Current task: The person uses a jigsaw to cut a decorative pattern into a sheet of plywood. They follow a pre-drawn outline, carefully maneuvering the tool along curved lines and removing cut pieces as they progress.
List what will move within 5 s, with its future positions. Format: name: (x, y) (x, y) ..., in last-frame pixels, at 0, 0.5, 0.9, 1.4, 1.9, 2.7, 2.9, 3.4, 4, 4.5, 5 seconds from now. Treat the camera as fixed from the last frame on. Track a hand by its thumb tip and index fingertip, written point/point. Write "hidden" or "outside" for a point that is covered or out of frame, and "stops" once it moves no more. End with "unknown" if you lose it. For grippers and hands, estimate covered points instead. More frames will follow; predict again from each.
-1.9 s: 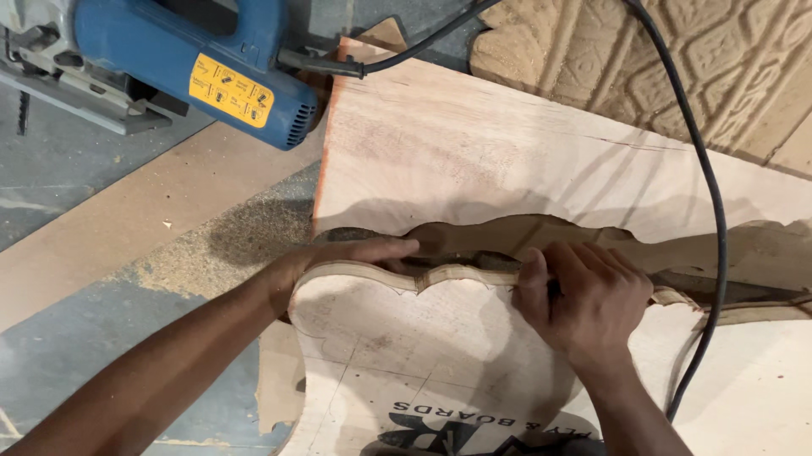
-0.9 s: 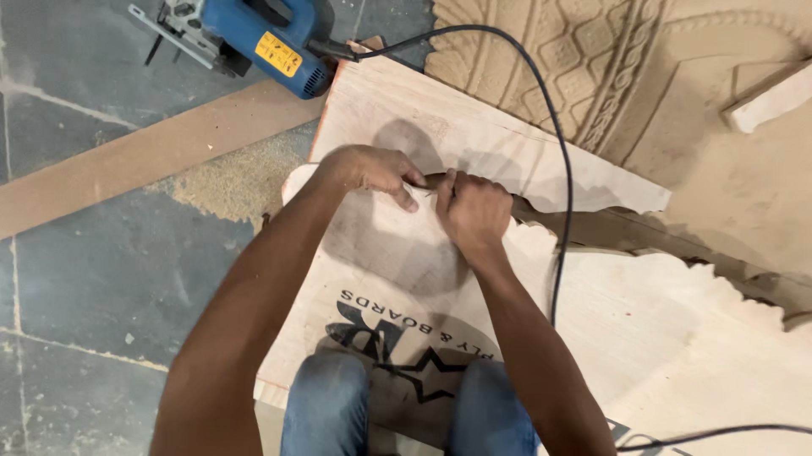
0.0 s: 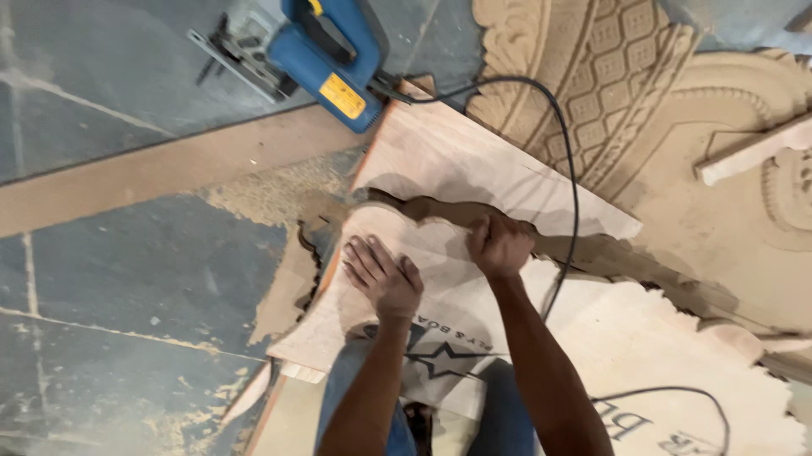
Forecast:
blue corded jigsaw: (311, 57) (311, 57) (311, 57) (311, 57) (311, 57) (311, 57) (311, 57) (257, 57) (348, 145) (370, 181) (357, 199)
large plywood sheet with Blue Star logo: (533, 355) (482, 334) (477, 319) (453, 356) (509, 382) (493, 358) (495, 357) (487, 352) (495, 354) stops
left hand: (404, 252)/(368, 232) (411, 250)/(376, 226) (417, 243)/(389, 219) (387, 233)/(351, 213) (367, 261)/(335, 279) (398, 225)/(368, 245) (407, 215)/(375, 234) (407, 212)/(376, 233) (415, 176)/(372, 228) (405, 163)/(360, 211) (407, 161)/(368, 193)
right hand: (485, 216)/(479, 224) (480, 206)/(483, 215) (460, 213)/(480, 225) (459, 227)/(481, 210) (436, 255)/(398, 229) (375, 136)/(385, 139) outside/(313, 4) (202, 5)/(221, 5) (332, 39)/(299, 81) (365, 111)/(343, 138) (349, 134)/(325, 162)

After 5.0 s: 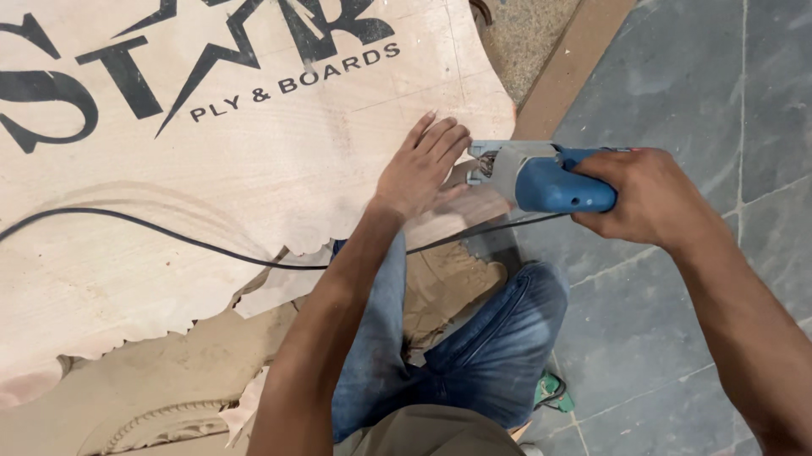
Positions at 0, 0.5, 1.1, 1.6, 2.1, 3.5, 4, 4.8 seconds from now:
blue corded jigsaw: (548, 181) (549, 177) (546, 179) (543, 183) (535, 189) (533, 195) (501, 230) (473, 240)
left hand: (467, 189)/(466, 135) (465, 188)/(463, 134) (460, 186)/(462, 135) (456, 187)/(461, 137) (449, 187)/(462, 136) (457, 191)/(466, 137) (450, 186)/(450, 147) (436, 179)/(433, 164)
right hand: (580, 211)/(576, 177) (580, 209)/(574, 177) (576, 217)/(572, 179) (571, 221)/(571, 187) (560, 227)/(562, 194) (563, 240)/(566, 201) (498, 267)/(509, 259) (454, 275)/(465, 270)

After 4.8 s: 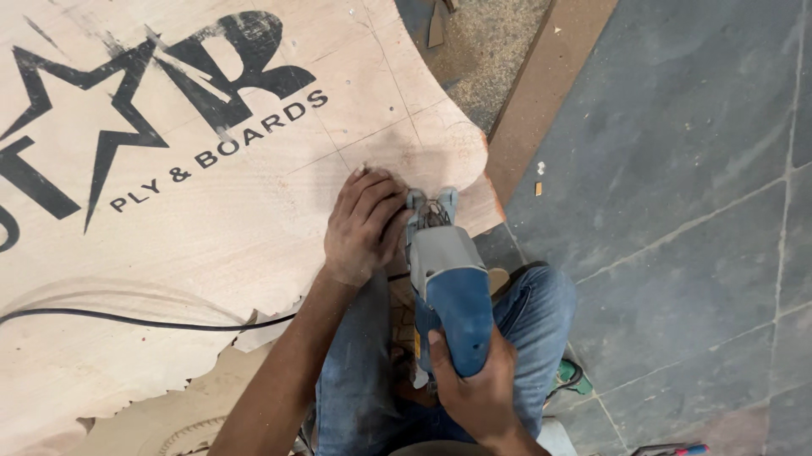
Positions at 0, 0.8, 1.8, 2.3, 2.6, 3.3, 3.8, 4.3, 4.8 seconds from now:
blue corded jigsaw: (452, 289) (454, 282) (458, 278) (467, 275) (486, 276) (521, 224) (515, 211) stops
left hand: (409, 211)/(403, 196) (410, 210)/(402, 197) (411, 210)/(403, 197) (407, 212)/(402, 196) (399, 207)/(401, 188) (439, 222)/(423, 156) (443, 221)/(418, 161) (443, 216)/(417, 157) (441, 215)/(418, 159)
right hand: (432, 335)/(445, 324) (437, 333)/(449, 326) (450, 333)/(457, 313) (460, 328)/(466, 314) (500, 338)/(510, 311) (552, 263)/(548, 234) (553, 245)/(550, 221) (561, 236)/(562, 219) (555, 242)/(561, 222)

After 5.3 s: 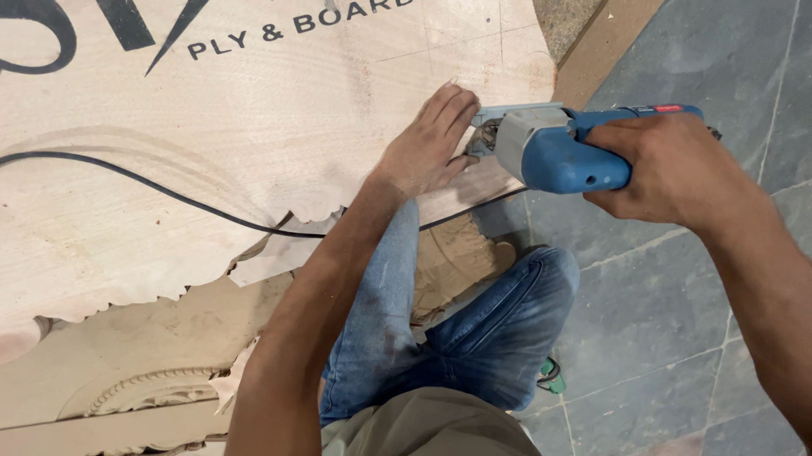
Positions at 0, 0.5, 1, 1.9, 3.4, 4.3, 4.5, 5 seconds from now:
blue corded jigsaw: (565, 149) (563, 151) (563, 154) (553, 170) (552, 231) (525, 183) (527, 184) (525, 192)
left hand: (476, 167)/(472, 104) (475, 169)/(472, 103) (476, 170)/(473, 102) (470, 169)/(480, 103) (432, 175)/(421, 108) (445, 183)/(449, 124) stops
right hand: (596, 189)/(600, 159) (596, 194)/(598, 161) (594, 198)/(597, 162) (582, 220)/(583, 174) (579, 272)/(586, 244) (553, 223)/(555, 191) (553, 228)/(554, 190) (549, 234)/(549, 193)

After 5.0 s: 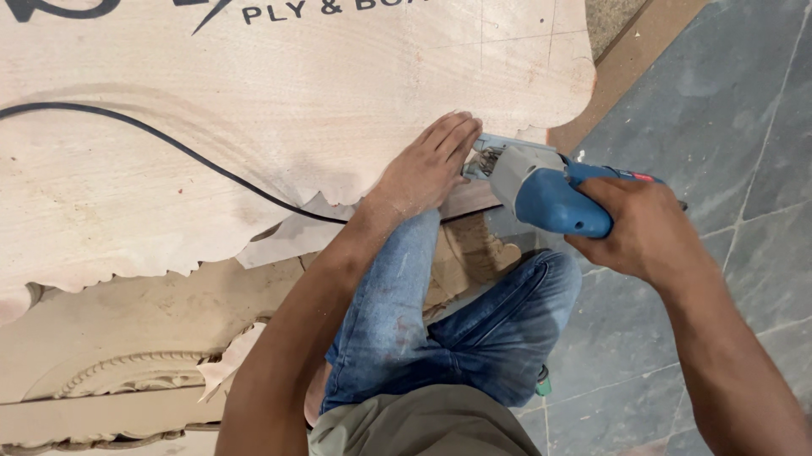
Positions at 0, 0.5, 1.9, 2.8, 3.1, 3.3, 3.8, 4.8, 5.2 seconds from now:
blue corded jigsaw: (552, 193) (543, 196) (530, 203) (492, 227) (470, 235) stops
left hand: (465, 183)/(476, 125) (456, 177)/(476, 128) (449, 182)/(474, 130) (447, 180)/(463, 129) (433, 175)/(440, 158) (433, 177)/(441, 155) stops
right hand: (572, 236)/(576, 195) (565, 243)/(571, 207) (551, 251)/(560, 222) (487, 264)/(503, 249) (455, 267)/(467, 266) (452, 265)/(462, 268) (446, 267)/(455, 274) stops

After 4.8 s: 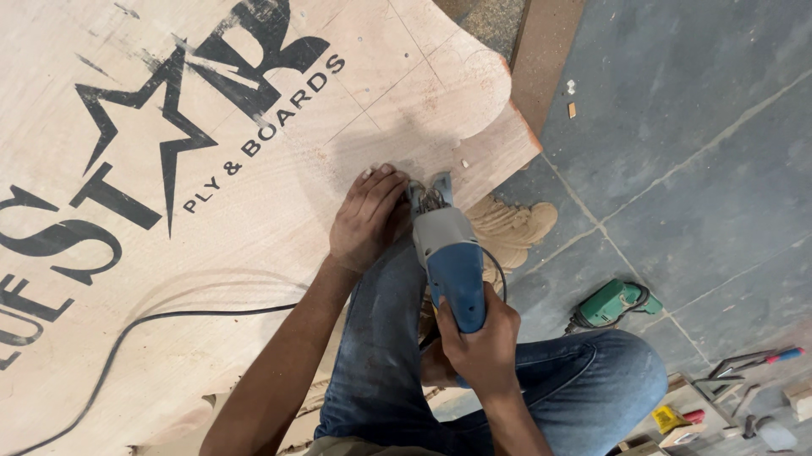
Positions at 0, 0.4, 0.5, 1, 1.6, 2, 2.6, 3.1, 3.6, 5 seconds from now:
blue corded jigsaw: (450, 260) (451, 259) (451, 259) (467, 265) (522, 297) (504, 275) (503, 220) (503, 211) (509, 206) (506, 212)
left hand: (407, 206)/(405, 179) (408, 206)/(406, 180) (409, 206)/(406, 180) (402, 200)/(402, 175) (397, 185)/(399, 162) (423, 230)/(409, 163) (435, 212)/(427, 157) (436, 208)/(419, 151) stops
right hand: (442, 301)/(454, 305) (443, 300)/(454, 305) (442, 300)/(453, 307) (467, 303)/(478, 297) (515, 324)/(529, 313) (520, 313)/(530, 283) (529, 251)/(524, 227) (536, 238)/(534, 217) (540, 236)/(535, 210) (532, 248)/(537, 217)

